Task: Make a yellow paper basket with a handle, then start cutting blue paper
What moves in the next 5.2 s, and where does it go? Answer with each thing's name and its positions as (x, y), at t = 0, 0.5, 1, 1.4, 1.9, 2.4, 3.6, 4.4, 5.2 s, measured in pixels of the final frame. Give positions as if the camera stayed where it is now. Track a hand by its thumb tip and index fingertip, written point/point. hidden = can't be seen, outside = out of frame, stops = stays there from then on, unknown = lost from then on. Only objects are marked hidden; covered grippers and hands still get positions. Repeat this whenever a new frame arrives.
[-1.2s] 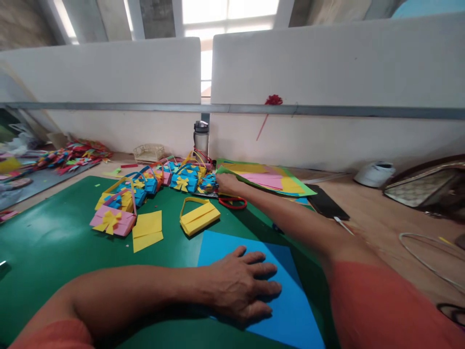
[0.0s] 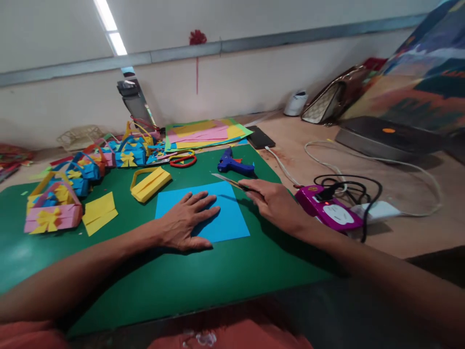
metal craft knife: (234, 183) (249, 185) (249, 191) (249, 189) (245, 200) (257, 219) (266, 239) (262, 240) (259, 241)
left hand: (211, 247)/(220, 209) (192, 249)/(201, 208) (193, 250)/(204, 209) unknown
right hand: (249, 192)/(236, 185) (273, 198)/(257, 189) (274, 201)/(259, 195) (273, 200)/(258, 194) (264, 205)/(247, 198) (284, 223)/(265, 222) (293, 242)/(271, 237) (289, 245)/(268, 239) (287, 241)/(262, 238)

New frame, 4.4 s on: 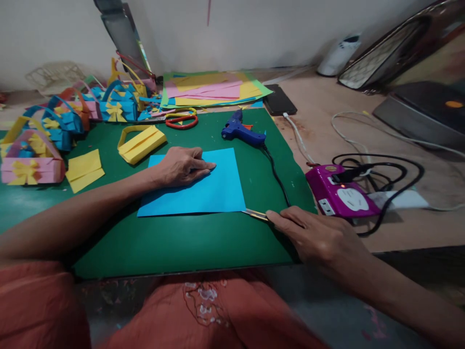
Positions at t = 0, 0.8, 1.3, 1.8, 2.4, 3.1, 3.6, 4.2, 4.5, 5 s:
metal craft knife: (262, 216) (259, 217) (248, 214) (242, 218) (228, 215) (212, 214) (206, 217) (191, 215) (203, 224) (216, 222)
right hand: (292, 225)/(268, 216) (291, 221)/(263, 214) (282, 221)/(256, 215) (265, 222)/(248, 218) (258, 220)/(237, 215) (241, 218)/(220, 214) (232, 219)/(210, 216) (218, 221)/(201, 219) (231, 230)/(211, 223) (240, 227)/(225, 221)

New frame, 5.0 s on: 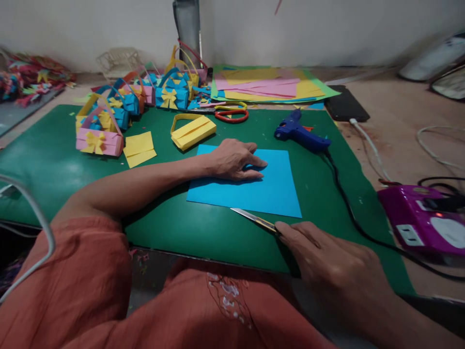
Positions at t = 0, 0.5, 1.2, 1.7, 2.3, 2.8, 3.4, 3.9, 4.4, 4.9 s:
metal craft knife: (266, 225) (263, 223) (262, 223) (264, 222) (254, 218) (242, 215) (248, 219) stops
right hand: (298, 237)/(276, 226) (294, 235)/(273, 225) (294, 235)/(273, 226) (295, 235)/(274, 223) (281, 227)/(264, 219) (262, 222)/(252, 218) (273, 228)/(260, 224) (272, 228)/(257, 223) stops

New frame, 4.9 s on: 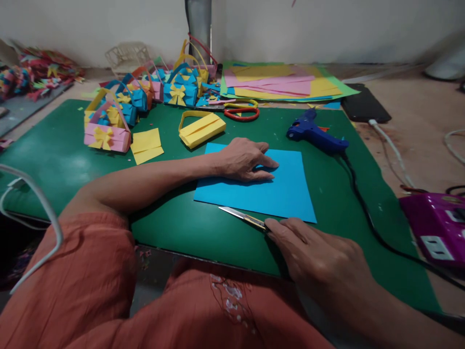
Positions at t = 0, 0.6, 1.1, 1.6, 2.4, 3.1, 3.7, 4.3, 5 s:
metal craft knife: (255, 222) (255, 222) (256, 221) (258, 217) (252, 214) (250, 215) (250, 215) (248, 215) (243, 217)
right hand: (285, 234)/(266, 226) (286, 234)/(267, 226) (283, 232)/(266, 225) (281, 228)/(266, 220) (271, 224)/(258, 213) (271, 224)/(259, 214) (275, 224)/(261, 214) (270, 224)/(258, 217) (267, 223)/(251, 218)

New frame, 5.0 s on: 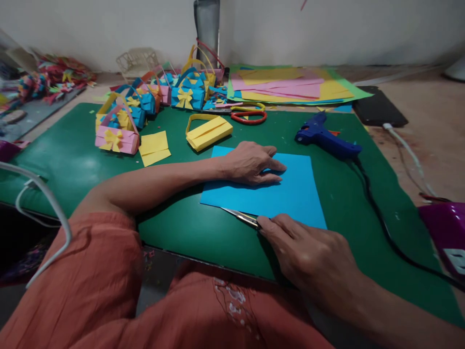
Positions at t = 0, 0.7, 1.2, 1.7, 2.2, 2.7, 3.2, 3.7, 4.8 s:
metal craft knife: (250, 221) (239, 218) (232, 215) (218, 222) (337, 169) (347, 177) (357, 185) stops
left hand: (281, 179)/(277, 171) (281, 179)/(279, 170) (280, 179)/(280, 170) (280, 179)/(281, 170) (279, 180)/(277, 172) (280, 180)/(271, 176) (279, 181)/(289, 158) (278, 171)/(292, 146) (276, 165)/(289, 156)
right hand: (274, 228)/(258, 223) (262, 223)/(251, 222) (258, 222)/(243, 217) (248, 228)/(232, 222) (357, 187)/(340, 166) (317, 173)/(311, 173) (283, 166)/(289, 157) (299, 164)/(294, 162) (305, 168)/(296, 164)

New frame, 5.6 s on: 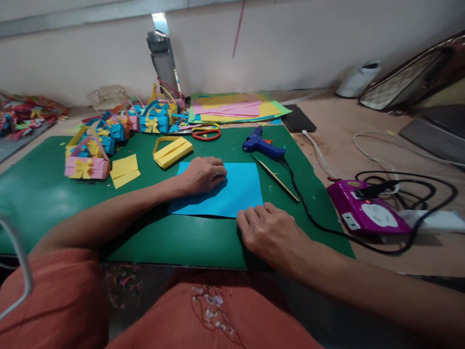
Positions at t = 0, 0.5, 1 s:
blue paper sheet: (217, 190) (218, 191) (226, 206)
left hand: (225, 177)/(223, 177) (213, 210)/(215, 210) unknown

